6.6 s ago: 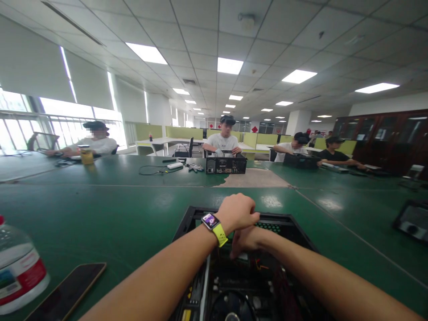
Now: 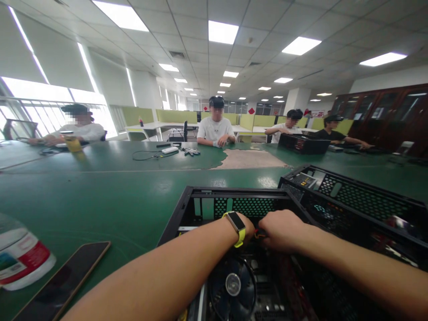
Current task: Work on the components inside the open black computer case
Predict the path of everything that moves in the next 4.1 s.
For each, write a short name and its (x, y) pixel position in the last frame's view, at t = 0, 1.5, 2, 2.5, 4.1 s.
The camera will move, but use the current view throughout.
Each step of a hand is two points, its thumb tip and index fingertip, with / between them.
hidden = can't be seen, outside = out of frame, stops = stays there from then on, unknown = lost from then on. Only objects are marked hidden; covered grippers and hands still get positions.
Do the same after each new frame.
open black computer case: (251, 263) (251, 263) (251, 263) (251, 263) (233, 207)
right hand: (266, 246)/(268, 238) (267, 239)/(266, 239) (264, 241)/(263, 240) (267, 246)/(262, 240) (251, 232)/(236, 212)

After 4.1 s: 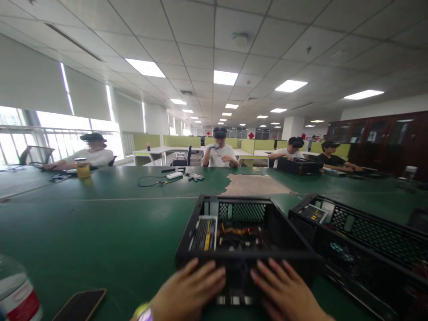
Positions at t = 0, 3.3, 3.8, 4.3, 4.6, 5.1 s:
open black computer case: (242, 243) (280, 313) stops
left hand: (221, 258)/(225, 243) (257, 301)/(263, 311) (259, 302)/(258, 295) (259, 288)/(260, 284) (258, 268)/(255, 267) (255, 291)/(257, 281)
right hand: (263, 275)/(246, 249) (280, 286)/(279, 289) (280, 296)/(270, 282) (280, 273)/(271, 268) (272, 285)/(268, 284) (274, 282)/(267, 276)

